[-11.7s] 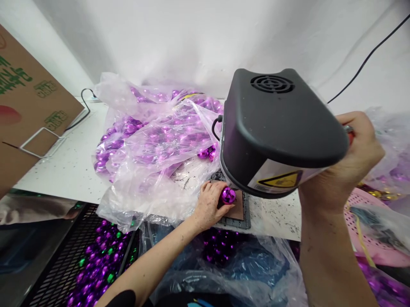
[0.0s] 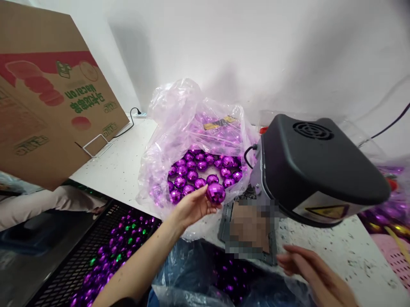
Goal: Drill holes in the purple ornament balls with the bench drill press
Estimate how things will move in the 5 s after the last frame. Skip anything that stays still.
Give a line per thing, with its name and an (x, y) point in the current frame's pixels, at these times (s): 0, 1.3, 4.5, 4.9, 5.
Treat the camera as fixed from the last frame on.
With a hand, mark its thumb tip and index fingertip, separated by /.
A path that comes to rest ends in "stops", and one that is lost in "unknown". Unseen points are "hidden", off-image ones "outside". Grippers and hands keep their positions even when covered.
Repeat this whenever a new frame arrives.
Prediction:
shiny purple ornament ball: (216, 194) (236, 241) (254, 219) stops
left hand: (208, 184)/(219, 191) (243, 246)/(243, 229) (262, 229)/(260, 211) (257, 228)/(258, 213) (256, 228)/(256, 212)
right hand: (279, 256)/(272, 243) (237, 248)/(238, 225) unknown

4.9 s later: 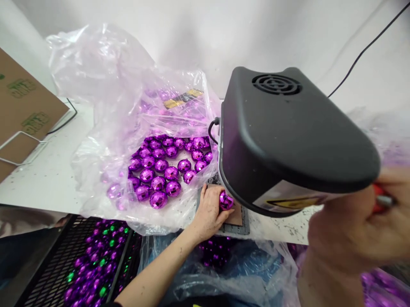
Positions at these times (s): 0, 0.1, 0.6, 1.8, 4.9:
shiny purple ornament ball: (226, 200) (226, 201) (213, 219) hidden hidden
shiny purple ornament ball: (190, 177) (190, 177) (190, 177) (203, 195) (227, 201)
red-handled drill press lever: (379, 199) (381, 165) hidden hidden hidden
left hand: (229, 208)/(230, 193) (229, 208)/(228, 192) (221, 230)/(214, 206) (197, 188)/(208, 191) (233, 208)/(228, 192)
right hand: (344, 162)/(322, 167) (345, 137)/(325, 149) (328, 124)/(323, 138) (325, 125)/(317, 135) unknown

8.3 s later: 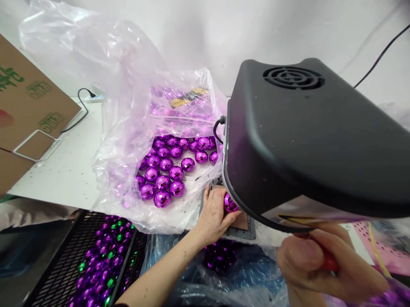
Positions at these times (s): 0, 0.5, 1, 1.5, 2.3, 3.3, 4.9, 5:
shiny purple ornament ball: (188, 165) (188, 165) (188, 165) (193, 175) (207, 200) (227, 202) stops
red-handled drill press lever: (325, 258) (300, 245) (405, 176) (392, 147) (391, 148) (388, 147) (326, 257) (325, 258)
left hand: (240, 213)/(236, 197) (237, 211)/(233, 194) (235, 219)/(229, 197) (201, 176)/(200, 162) (200, 192)/(210, 192) (229, 207)/(228, 192) (239, 211)/(235, 194) (239, 211)/(235, 195)
right hand: (292, 228)/(292, 231) (278, 223)/(278, 221) (381, 146)/(344, 150) (339, 131)/(332, 133) (348, 122)/(334, 136) (350, 120)/(336, 135) (291, 229)/(292, 224) (293, 233)/(292, 225)

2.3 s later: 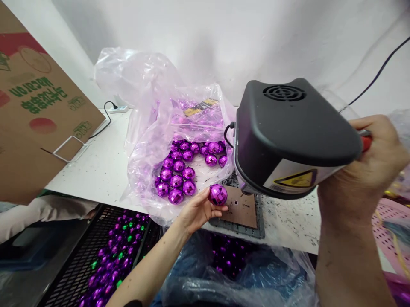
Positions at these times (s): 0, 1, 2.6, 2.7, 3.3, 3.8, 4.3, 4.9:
shiny purple ornament ball: (218, 195) (237, 201) stops
red-handled drill press lever: (365, 141) (363, 140) (326, 239) (326, 238) (325, 242) (321, 241) (318, 240) (315, 240)
left hand: (212, 188)/(220, 190) (238, 206)/(237, 192) (248, 209)/(244, 193) stops
right hand: (330, 122)/(325, 134) (331, 121)/(326, 133) (295, 217)/(296, 212) (297, 219)/(297, 214) (295, 216)/(299, 217) (289, 219)/(294, 214) (291, 218)/(290, 215) (289, 218)/(289, 216)

